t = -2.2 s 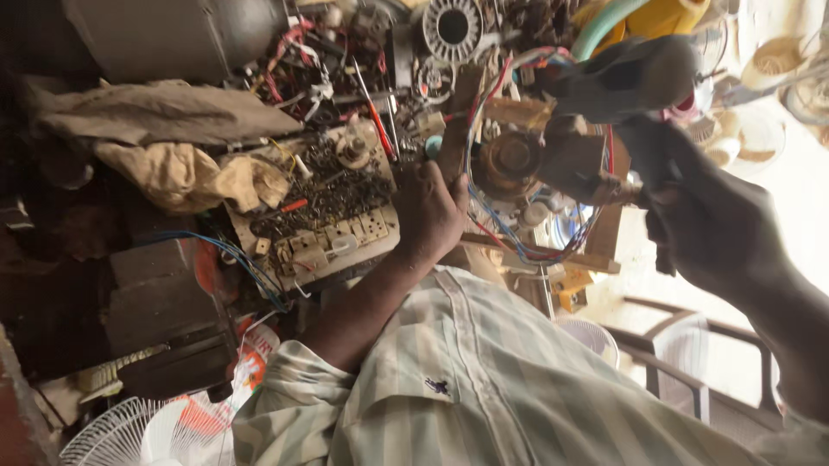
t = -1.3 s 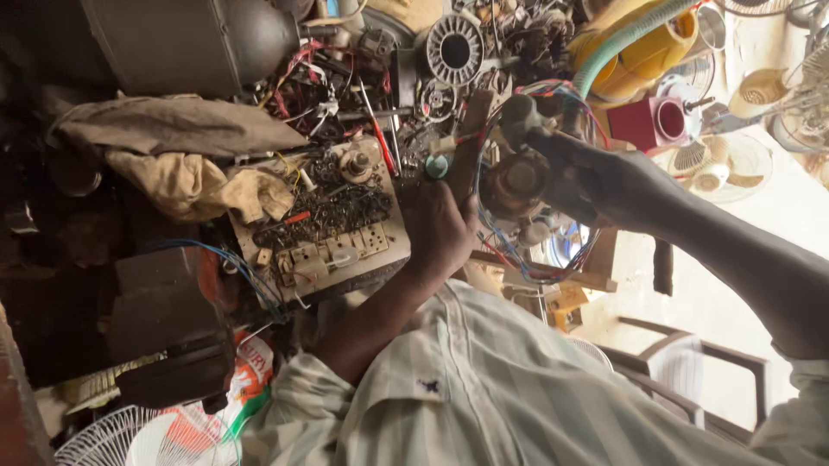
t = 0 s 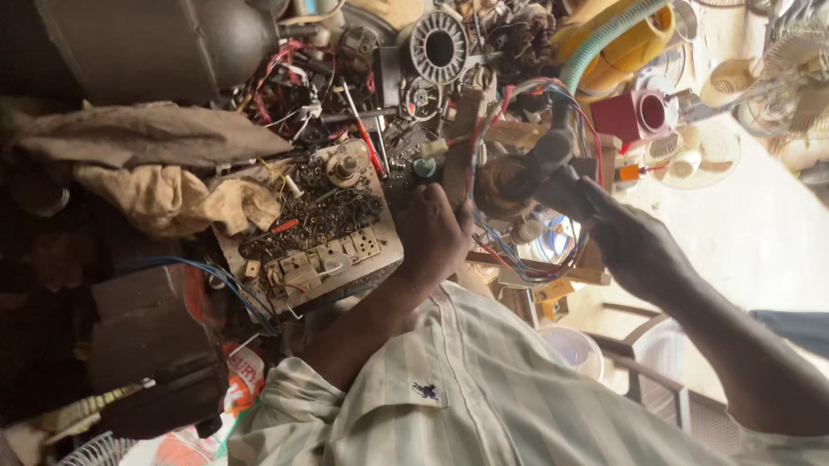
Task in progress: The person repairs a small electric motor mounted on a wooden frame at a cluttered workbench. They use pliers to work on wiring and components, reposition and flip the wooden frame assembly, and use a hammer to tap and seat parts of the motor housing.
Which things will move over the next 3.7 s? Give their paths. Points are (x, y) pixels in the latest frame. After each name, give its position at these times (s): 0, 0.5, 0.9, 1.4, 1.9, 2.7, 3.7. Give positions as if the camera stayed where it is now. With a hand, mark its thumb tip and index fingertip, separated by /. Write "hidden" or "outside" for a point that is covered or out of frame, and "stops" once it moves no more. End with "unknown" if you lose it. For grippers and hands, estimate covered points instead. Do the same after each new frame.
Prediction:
wooden frame with mounted electric motor pump: (531, 188) (496, 182) (444, 174) (340, 206) (363, 214) (477, 186) (496, 191)
black-handled steel hammer: (557, 175) (732, 239) (646, 212) (567, 263) (555, 209) hidden hidden
left hand: (467, 202)/(438, 197) (414, 194)/(386, 186) (362, 175)/(341, 174) (289, 160)/(270, 176) (302, 169)/(279, 186) (358, 163)/(340, 173) (399, 172)/(386, 197)
right hand: (603, 234)/(590, 183) (720, 293)/(715, 281) (638, 262)/(634, 253) (572, 293)/(575, 271) (561, 244)/(565, 215) (601, 140)/(535, 107) (599, 137)/(563, 132)

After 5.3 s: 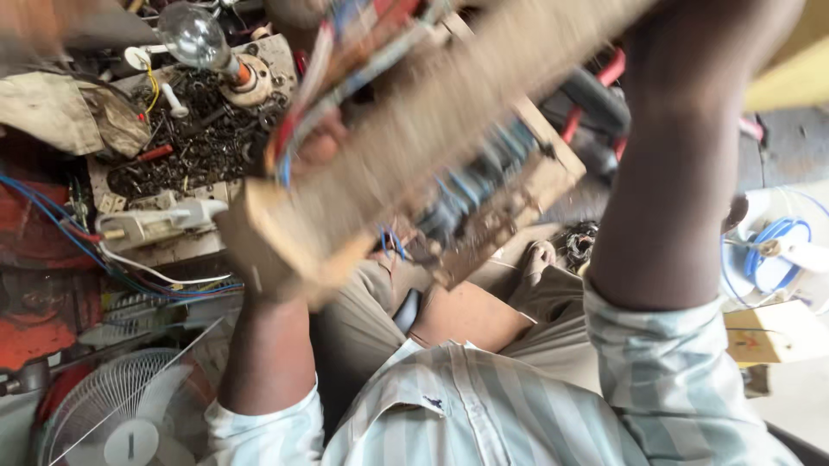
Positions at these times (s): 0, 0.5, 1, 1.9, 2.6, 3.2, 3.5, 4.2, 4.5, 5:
wooden frame with mounted electric motor pump: (434, 149) (484, 72) (476, 95) (446, 101) (448, 79) (432, 81) (431, 83) (496, 97) (501, 79) (435, 111)
left hand: (256, 209)/(304, 142) (298, 284)/(290, 219) (240, 193)/(251, 135) (349, 37)/outside (335, 40)/(323, 5) (326, 35)/(317, 4) (322, 35)/(317, 9) outside outside (360, 18)/outside

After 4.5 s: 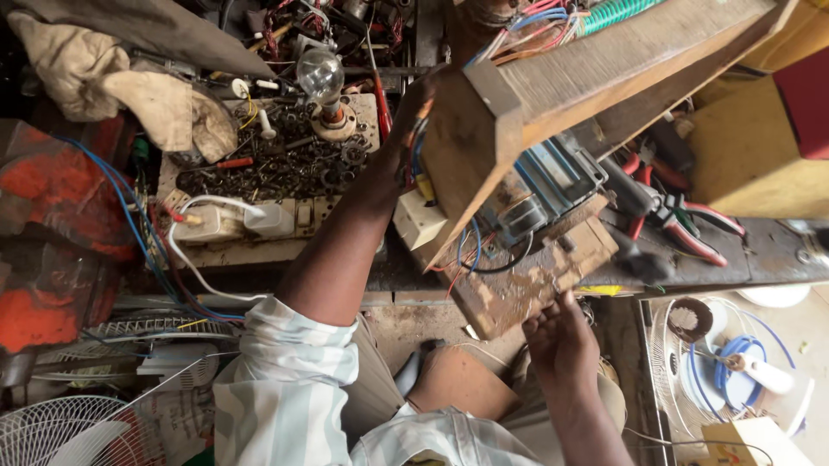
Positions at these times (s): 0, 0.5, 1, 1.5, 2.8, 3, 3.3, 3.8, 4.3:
wooden frame with mounted electric motor pump: (538, 162) (480, 177) (480, 167) (483, 159) (515, 171) (512, 173) (532, 164) (592, 238) (579, 284)
black wrench: (637, 261) (637, 261) (637, 261) (633, 262) (715, 209) stops
left hand: (472, 82)/(472, 66) (438, 95)/(434, 78) (450, 86)/(441, 66) (460, 80)/(447, 61) (454, 103)/(445, 87) (456, 108)/(448, 93) (458, 112)/(452, 98) (489, 200)/(484, 187) (515, 262)/(513, 249)
right hand: (567, 297)/(554, 290) (545, 315)/(523, 303) (599, 292)/(622, 264) (607, 281)/(620, 253) (560, 310)/(553, 294) (551, 299)/(542, 299) (554, 308)/(551, 292) (755, 425)/(747, 397) (752, 462)/(733, 428)

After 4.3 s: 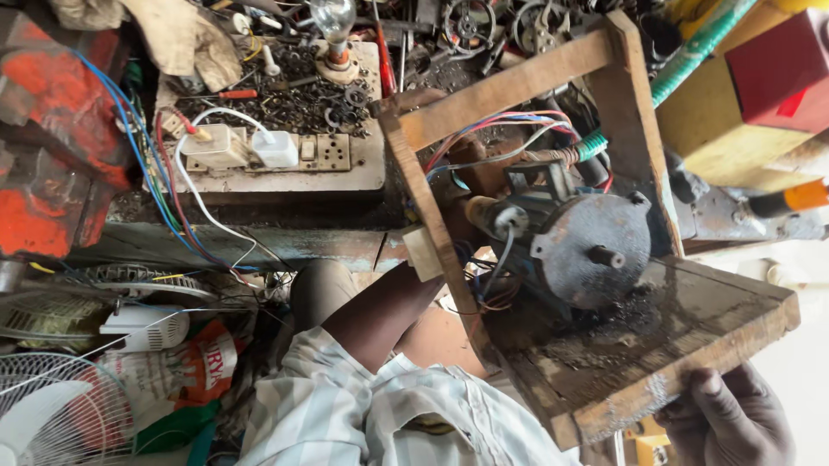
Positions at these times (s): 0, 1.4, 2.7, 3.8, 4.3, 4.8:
wooden frame with mounted electric motor pump: (563, 239) (543, 251) (519, 255) (540, 256) (547, 247) (552, 245)
black-handled steel hammer: (680, 79) (680, 79) (680, 79) (659, 74) (741, 94) outside
left hand: (502, 225)/(499, 215) (452, 281)/(455, 275) (509, 107)/(458, 91) (527, 113)/(469, 102) (536, 108)/(476, 99) (536, 104)/(480, 91)
right hand: (714, 375)/(696, 352) (690, 376)/(668, 341) (702, 290)/(711, 269) (625, 100)/(634, 90) (737, 120)/(709, 134) outside/(823, 228)

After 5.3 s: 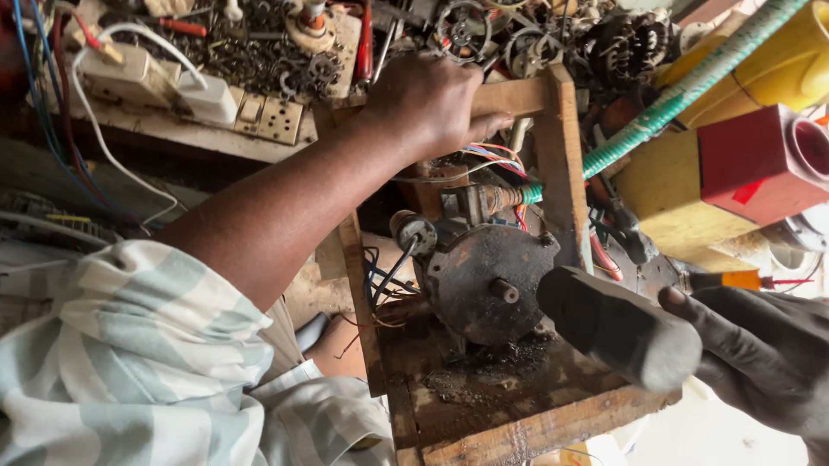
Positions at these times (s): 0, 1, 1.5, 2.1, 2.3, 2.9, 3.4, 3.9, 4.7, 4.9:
wooden frame with mounted electric motor pump: (486, 272) (498, 267) (501, 272) (502, 273) (500, 270) (513, 261) (523, 250) (509, 265) (498, 270) (494, 266)
black-handled steel hammer: (641, 330) (667, 313) (592, 280) (577, 284) (629, 283) (559, 329) (615, 344) outside (595, 322) (637, 316)
left hand: (504, 125)/(453, 96) (516, 120)/(454, 106) (523, 121)/(454, 112) (521, 125)/(451, 116) (522, 120)/(452, 112) (528, 120)/(463, 108) (535, 116)/(473, 103) (527, 120)/(467, 104) (517, 121)/(448, 113) (516, 119)/(449, 108)
right hand: (672, 353)/(671, 286) (694, 344)/(697, 276) (661, 313)/(649, 251) (653, 312)/(629, 247) (682, 313)/(682, 247) (638, 346)/(634, 285) (668, 351)/(653, 312) outside (668, 357)/(655, 283) (699, 365)/(692, 296)

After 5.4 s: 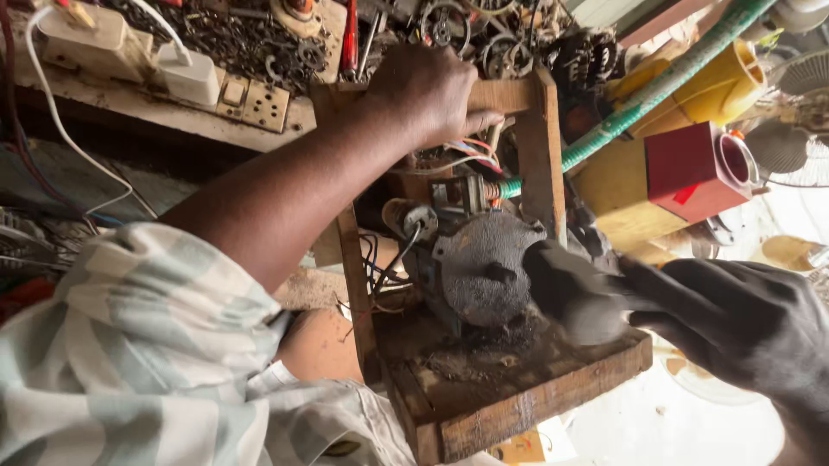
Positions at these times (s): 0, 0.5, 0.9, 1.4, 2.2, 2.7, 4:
wooden frame with mounted electric motor pump: (473, 259) (477, 266) (477, 261) (475, 257) (496, 245) (505, 253) (482, 263)
black-handled steel hammer: (593, 295) (591, 310) (776, 321) (676, 316) (725, 342) (696, 265) (599, 285)
left hand: (498, 121)/(433, 102) (499, 122)/(434, 105) (502, 123)/(435, 107) (500, 119)/(441, 97) (516, 115)/(465, 90) (520, 118)/(480, 91) (499, 119)/(438, 94)
right hand: (653, 317)/(647, 264) (642, 335)/(630, 277) (652, 344)/(640, 281) (689, 339)/(687, 279) (618, 333)/(580, 284) (707, 339)/(692, 289) (653, 322)/(639, 268)

